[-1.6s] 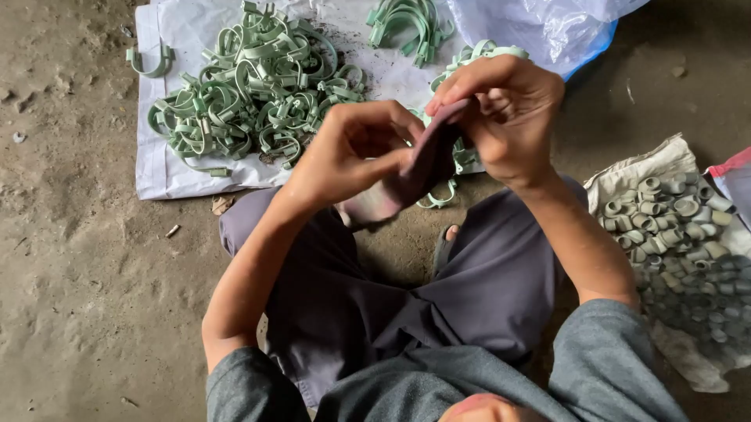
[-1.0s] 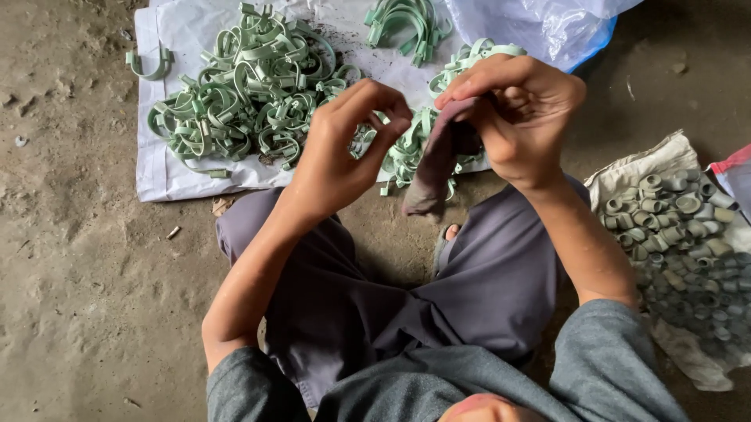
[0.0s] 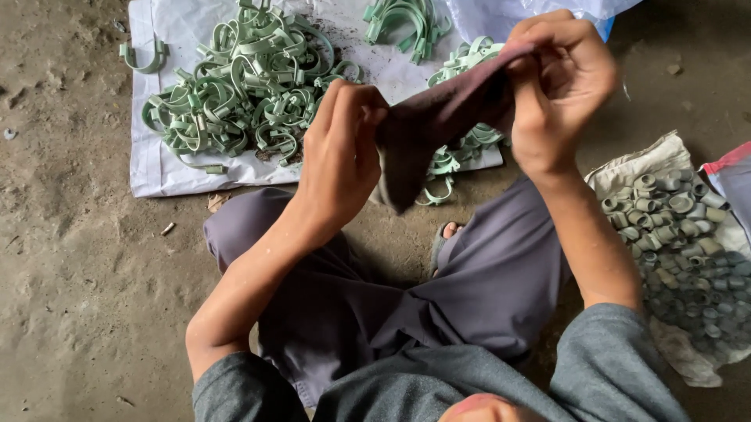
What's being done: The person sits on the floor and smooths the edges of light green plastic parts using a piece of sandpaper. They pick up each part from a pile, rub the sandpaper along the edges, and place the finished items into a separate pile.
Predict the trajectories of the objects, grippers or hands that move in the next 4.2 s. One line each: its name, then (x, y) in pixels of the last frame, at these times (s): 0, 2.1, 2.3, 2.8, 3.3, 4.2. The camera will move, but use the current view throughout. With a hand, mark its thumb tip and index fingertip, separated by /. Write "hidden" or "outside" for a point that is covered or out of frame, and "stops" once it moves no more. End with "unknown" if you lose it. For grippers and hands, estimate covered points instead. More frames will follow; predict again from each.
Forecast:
stained pink and beige rag: (440, 115) (514, 176) (502, 180) (482, 171) (488, 181) (506, 151)
light green U-shaped plastic clamp: hidden hidden (274, 46) hidden hidden (489, 72)
left hand: (367, 113)/(379, 112) (261, 90)/(259, 87) (261, 52)/(266, 56) (242, 57)/(242, 48) (191, 33)/(191, 30) (457, 117)/(438, 122)
right hand: (514, 45)/(525, 51) (619, 163)/(631, 162) (603, 111)/(593, 106) (528, 93)/(541, 97) (532, 95)/(545, 100) (538, 59)/(549, 62)

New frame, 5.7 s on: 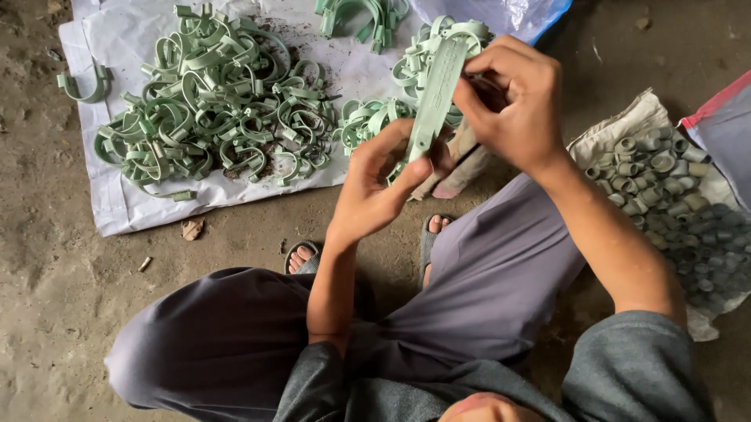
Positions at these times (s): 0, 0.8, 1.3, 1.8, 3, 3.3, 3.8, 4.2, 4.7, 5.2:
stained pink and beige rag: (460, 158) (448, 170) (448, 178) (439, 192) (464, 147) (447, 169) (438, 167) (452, 142) (452, 169) (445, 167)
light green U-shaped plastic clamp: (437, 94) (429, 120) (440, 110) (450, 114) (444, 81) (430, 61) (432, 71) (436, 91) (437, 82) (439, 94)
left hand: (433, 163)/(442, 152) (436, 140)/(441, 109) (418, 128)/(423, 138) (412, 124)/(410, 136) (449, 160)/(414, 158) (422, 134)/(428, 117) (421, 138)/(431, 130) (407, 152)/(437, 129) (425, 150)/(436, 133) (427, 148)/(428, 145)
right hand: (461, 75)/(462, 84) (438, 95)/(450, 108) (424, 117)/(430, 102) (423, 137)/(424, 111) (455, 60)/(477, 83) (437, 79)/(439, 80) (433, 95)/(426, 88) (453, 68)/(443, 67) (430, 95)/(431, 93) (474, 103)/(429, 93)

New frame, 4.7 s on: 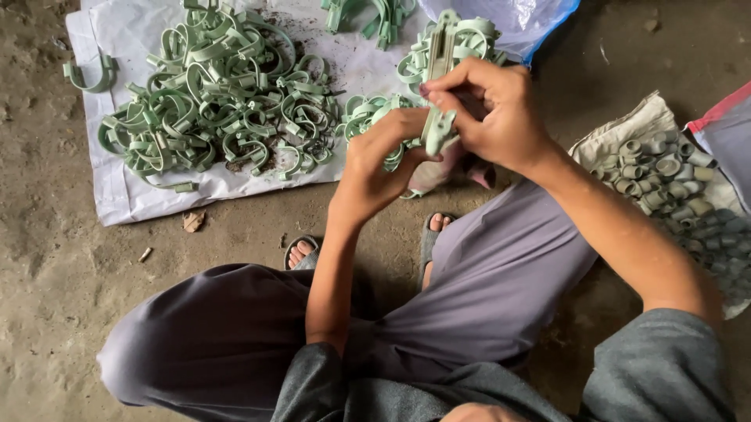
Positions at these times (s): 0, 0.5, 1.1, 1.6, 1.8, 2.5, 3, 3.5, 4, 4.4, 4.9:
stained pink and beige rag: (452, 168) (446, 166) (481, 128) (467, 144) (472, 139) (461, 162) (446, 182) (435, 185) (455, 180) (461, 184) (453, 195)
light green U-shaped plastic clamp: (439, 80) (440, 92) (447, 97) (443, 101) (446, 103) (438, 115) (416, 114) (420, 113) (421, 115) (433, 131) (440, 124)
left hand: (425, 148)/(436, 131) (427, 146)/(427, 143) (435, 156)/(435, 145) (418, 150)/(434, 141) (430, 154)/(431, 151) (434, 174)/(429, 166) (430, 155)/(425, 123) (410, 147)/(427, 140) (417, 166)/(427, 144) (405, 163)/(432, 165) (417, 164)/(439, 159)
right hand: (431, 93)/(433, 90) (476, 102)/(431, 91) (470, 36)/(481, 55) (484, 63)/(462, 65) (498, 49)/(488, 56) (457, 85)/(451, 85) (442, 133)/(445, 118) (440, 141)/(425, 143) (481, 122)/(493, 125) (481, 125)/(486, 124) (487, 128)/(478, 129)

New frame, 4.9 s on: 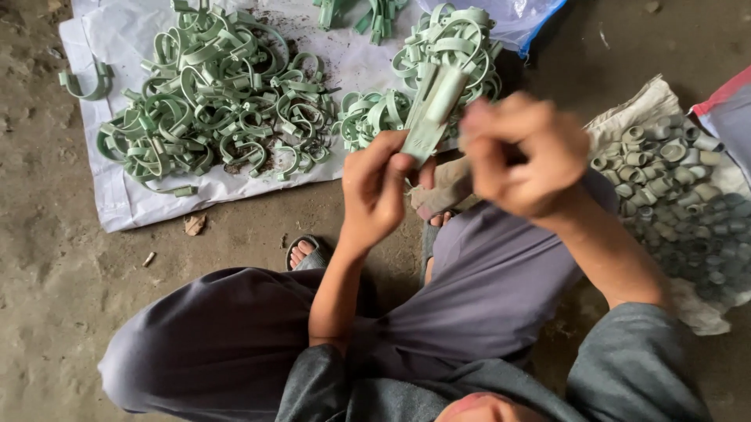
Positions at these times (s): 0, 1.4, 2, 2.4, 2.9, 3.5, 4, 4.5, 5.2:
stained pink and beige rag: (448, 188) (428, 185) (438, 181) (423, 179) (437, 190) (455, 181) (456, 175) (433, 190) (456, 176)
light green U-shaped plastic clamp: (431, 115) (374, 106) (405, 112) (374, 119) (425, 96) (436, 92) (428, 107) (415, 103) (433, 107)
left hand: (408, 156)/(431, 151) (392, 127)/(406, 112) (408, 170)/(405, 147) (351, 152)/(343, 132) (392, 155)/(386, 130) (439, 158)/(434, 141) (406, 144)/(441, 157) (399, 143)/(416, 170) (430, 155)/(451, 128)
right hand: (480, 117)/(471, 118) (437, 120)/(424, 125) (430, 105)/(432, 99) (442, 130)/(443, 138) (446, 138)/(464, 138) (450, 116)/(452, 112) (464, 131)/(469, 121) (433, 149)/(431, 147) (443, 125)/(439, 126)

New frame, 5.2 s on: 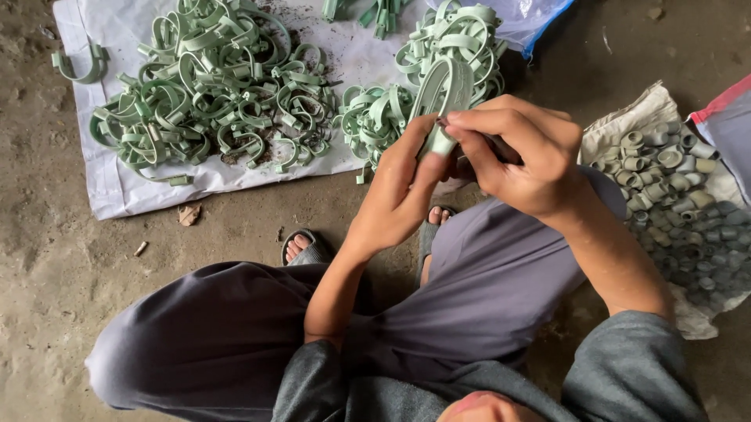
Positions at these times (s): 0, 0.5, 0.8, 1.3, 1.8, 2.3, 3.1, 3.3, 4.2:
stained pink and beige rag: (466, 170) (468, 166) (473, 169) (455, 166) (445, 187) (471, 189) (484, 186) (482, 187) (457, 182)
light green U-shaped plastic clamp: (444, 100) (450, 91) (461, 91) (440, 85) (446, 92) (452, 85) (478, 117) (470, 112) (449, 100)
left hand: (439, 148)/(461, 121) (448, 157)/(451, 133) (450, 167)/(457, 132) (435, 136)/(431, 147) (432, 133)/(439, 145) (432, 137)/(445, 127) (455, 175)/(460, 167) (453, 166)/(456, 165) (430, 142)/(438, 160)
right hand: (454, 117)/(451, 119) (488, 113)/(473, 121) (518, 109)/(485, 118) (456, 120)/(452, 108) (448, 133)/(430, 137) (469, 119)/(461, 120) (496, 93)/(490, 98) (485, 115)/(485, 115) (472, 143)/(458, 148)

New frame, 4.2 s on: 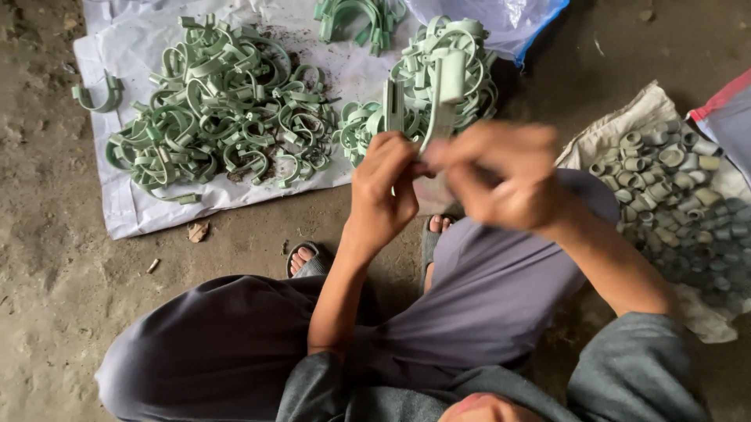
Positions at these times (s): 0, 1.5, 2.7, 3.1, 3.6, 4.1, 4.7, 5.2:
stained pink and beige rag: (437, 191) (477, 189) (456, 198) (464, 181) (462, 205) (484, 192) (471, 204) (479, 181)
light green U-shaped plastic clamp: (427, 115) (448, 137) (419, 154) (422, 147) (425, 154) (442, 171) (433, 156) (418, 149)
left hand: (412, 155)/(421, 171) (427, 188)/(451, 176) (449, 197)/(439, 185) (407, 205)/(413, 199) (451, 206)/(441, 191) (425, 236)/(418, 233) (446, 217)/(439, 202) (374, 192)/(402, 200)
right hand: (449, 154)/(435, 159) (492, 129)/(502, 115) (459, 175)/(469, 151) (496, 151)/(499, 135) (458, 196)/(470, 157) (503, 154)/(525, 141) (473, 166)/(489, 160) (484, 153)/(504, 130)

